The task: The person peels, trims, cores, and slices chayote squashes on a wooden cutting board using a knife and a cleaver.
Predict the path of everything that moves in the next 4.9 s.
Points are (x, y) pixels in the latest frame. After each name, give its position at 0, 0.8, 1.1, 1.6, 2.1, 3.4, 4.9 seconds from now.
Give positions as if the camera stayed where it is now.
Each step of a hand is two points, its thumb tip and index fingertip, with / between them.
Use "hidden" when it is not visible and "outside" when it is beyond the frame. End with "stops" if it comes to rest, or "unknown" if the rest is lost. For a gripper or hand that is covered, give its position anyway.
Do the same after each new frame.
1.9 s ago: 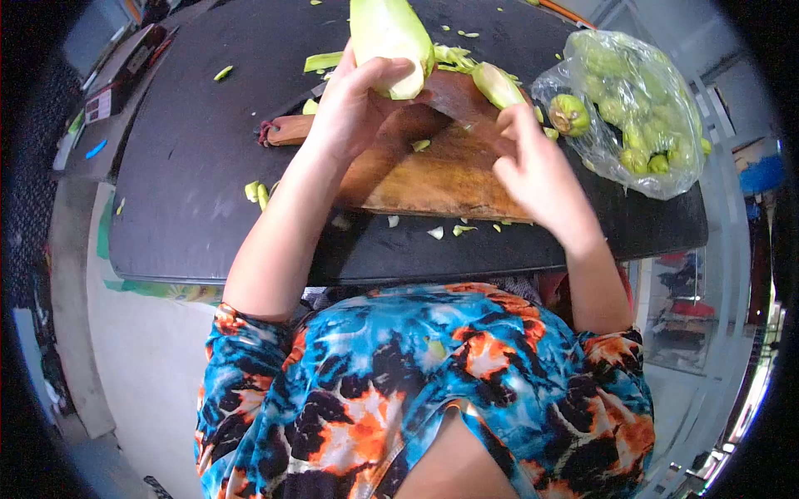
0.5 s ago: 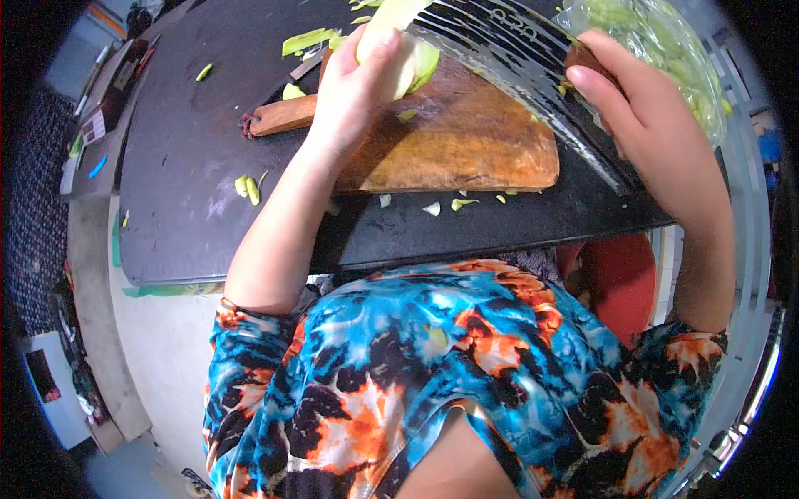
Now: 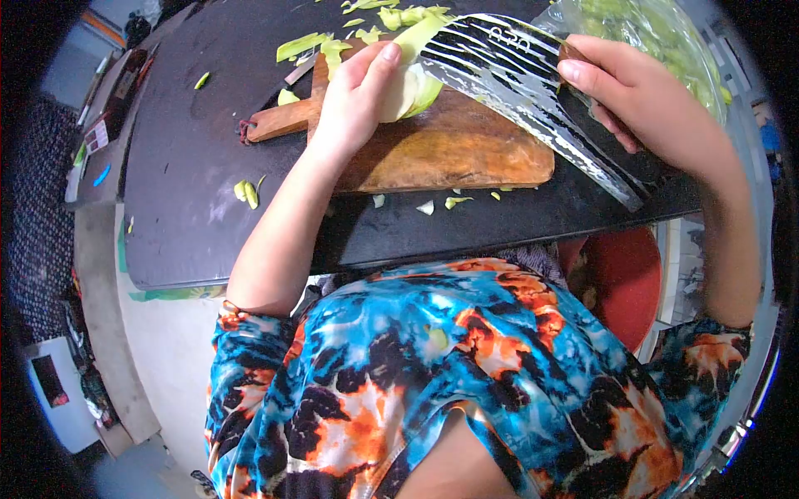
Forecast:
peeled chayote half: (409, 69) (388, 57) (375, 51) (369, 46) (383, 55) (395, 55) (346, 22)
striped cleaver with wooden handle: (518, 85) (483, 101) (459, 106) (454, 92) (463, 112) (490, 105) (469, 17)
left hand: (394, 49)/(406, 54) (359, 42)/(388, 55) (345, 46)/(373, 52) (362, 41)/(390, 41) (382, 47)/(400, 44) (392, 53)/(402, 50) (331, 28)/(350, 21)
right hand: (564, 67)/(573, 91) (522, 84)/(519, 115) (494, 92)/(498, 120) (485, 69)/(482, 105) (513, 86)/(505, 126) (541, 86)/(541, 129) (504, 50)/(511, 38)

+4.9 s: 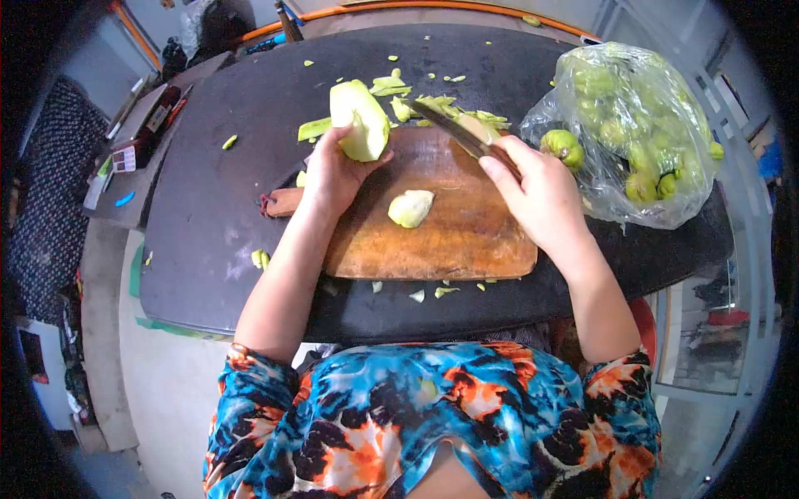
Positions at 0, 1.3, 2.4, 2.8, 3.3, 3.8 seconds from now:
peeled chayote half: (360, 120) (444, 189) (496, 141) (478, 153) (506, 164) (507, 172)
striped cleaver with wooden handle: (459, 131) (430, 191) stops
small knife with black handle: (311, 157) (311, 157) (284, 93) (411, 147) (437, 156) (451, 176)
left hand: (346, 126)/(363, 117) (447, 205)/(432, 157) (284, 117)/(281, 120) (394, 159)/(393, 153) (418, 174)/(413, 168) (424, 186)/(425, 177)
right hand: (487, 163)/(496, 148) (453, 194)/(453, 161) (522, 142)/(485, 128) (500, 148)/(491, 135) (528, 124)/(493, 128) (530, 125)/(490, 124)

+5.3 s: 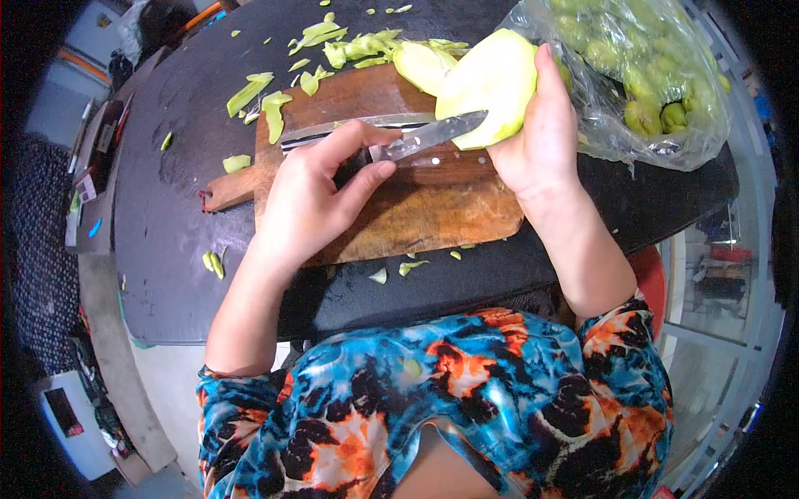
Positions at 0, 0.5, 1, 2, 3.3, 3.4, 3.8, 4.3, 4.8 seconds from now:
peeled chayote half: (489, 87) (485, 93) (476, 111) (422, 121) (598, 198) (644, 235) (640, 299) hidden hidden
small knife with black handle: (415, 141) (417, 128) (255, 55) (249, 106) stops
left hand: (387, 170)/(389, 142) (377, 156)/(380, 127) (242, 98)/(235, 71) (337, 122)/(340, 140) (415, 128)/(409, 124) (579, 216)/(582, 159) (630, 317)/(633, 293) (620, 228)/(616, 213) (268, 84)/(280, 75)
right hand: (550, 48)/(495, 39) (533, 46)/(476, 43) (486, 43)/(445, 64) (462, 59)/(397, 69) (622, 201)/(613, 161) (657, 242)/(654, 208) (643, 301)/(646, 286) (614, 252)/(618, 250) (506, 206)/(515, 184)

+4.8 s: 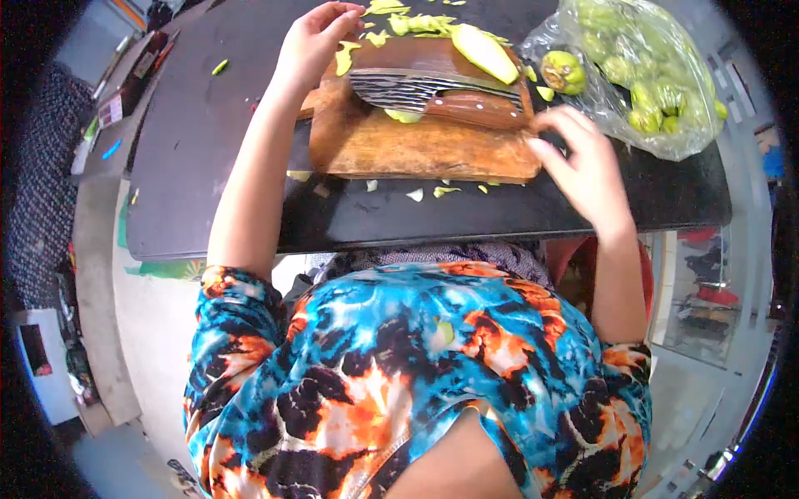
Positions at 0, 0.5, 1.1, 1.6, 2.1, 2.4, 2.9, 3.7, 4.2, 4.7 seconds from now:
peeled chayote half: (484, 52) (484, 52) (484, 52) (484, 52) (474, 74) (391, 17) (396, 28) (391, 24) (397, 34) (391, 25)
striped cleaver with wooden handle: (416, 92) (484, 46) (687, 129) (685, 111) (672, 80) outside (404, 86) (401, 84) outside (399, 90)
chayote core piece: (403, 115) (403, 115) (325, 33) hidden hidden hidden hidden hidden hidden hidden
left hand: (355, 14)/(362, 15) (387, 72)/(380, 62) (329, 47)/(322, 22) (398, 18)/(382, 28) (465, 85)/(464, 47) (389, 19)/(389, 24) (392, 28)/(384, 19) (384, 23)/(377, 16) (388, 28)/(380, 15) (386, 25)/(375, 19)
right hand: (537, 144)/(545, 130) (530, 71)/(534, 60) (717, 175)/(686, 172) (723, 176)/(673, 161) (706, 136)/(663, 161) outside (454, 129)/(489, 76) (442, 127)/(494, 85) (510, 9)/(529, 27) (436, 136)/(479, 84)

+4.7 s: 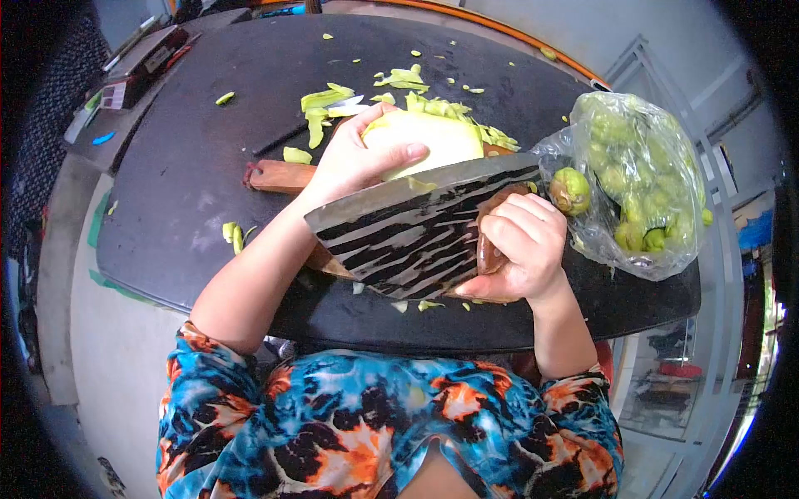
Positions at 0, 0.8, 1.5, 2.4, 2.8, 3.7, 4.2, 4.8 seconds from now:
peeled chayote half: (424, 141) (408, 122) (421, 141) (394, 142) (402, 146) (413, 161) (420, 154) (413, 173)
striped cleaver with wooden handle: (422, 227) (458, 191) (405, 248) (451, 159) (473, 150) (517, 118) (399, 232) (481, 119)
left hand: (424, 150)/(410, 129) (410, 125)/(402, 113) (401, 123)/(405, 113) (382, 110)/(392, 101) (378, 106)/(386, 95) (409, 124)/(410, 104) (392, 119)/(426, 135) (390, 120)/(421, 140)
right hand: (449, 290)/(494, 240) (472, 266)/(510, 219) (436, 305)/(480, 257) (464, 219)/(502, 207) (478, 217)/(513, 201) (510, 165)/(530, 173) (421, 286)/(461, 248) (479, 171)/(510, 180)

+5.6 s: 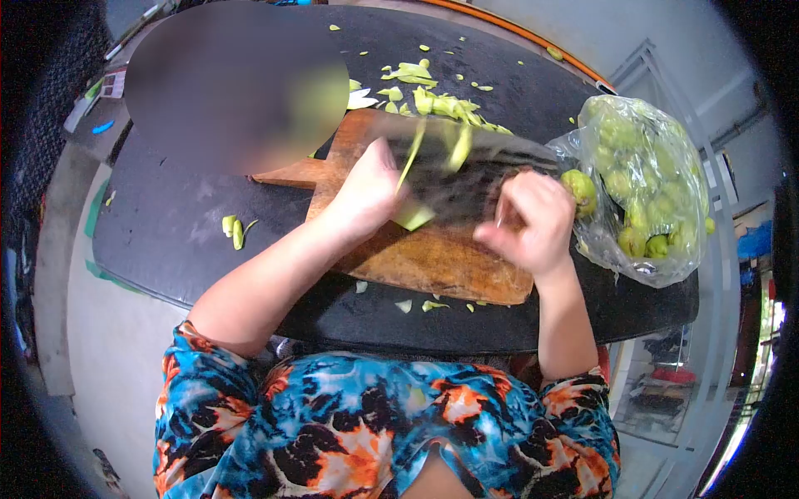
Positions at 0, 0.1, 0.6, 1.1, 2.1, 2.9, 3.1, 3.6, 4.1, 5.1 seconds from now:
peeled chayote half: (415, 212) (443, 177) (440, 147) (445, 174) (443, 154) (448, 163) (422, 153) (443, 152) (441, 161) (387, 160)
striped cleaver with wooden handle: (462, 168) (521, 117) (430, 225) (533, 113) (467, 219) (529, 129) (496, 174) (462, 218) (511, 160) (481, 174)
left hand: (448, 170)/(445, 138) (462, 175)/(451, 138) (454, 165)/(448, 136) (462, 176)/(456, 135) (451, 175)/(445, 149) (448, 173)/(441, 131) (443, 167)/(440, 122) (438, 175)/(445, 137) (442, 182)/(443, 140) (384, 98)/(386, 87)
right hand: (468, 234)/(510, 210) (515, 161)/(536, 173) (455, 287)/(502, 240) (533, 174)/(555, 177) (501, 280)/(544, 236) (541, 196)/(566, 190) (521, 239)/(553, 208) (498, 270)/(538, 234) (533, 217)/(560, 201) (502, 230)/(535, 211)

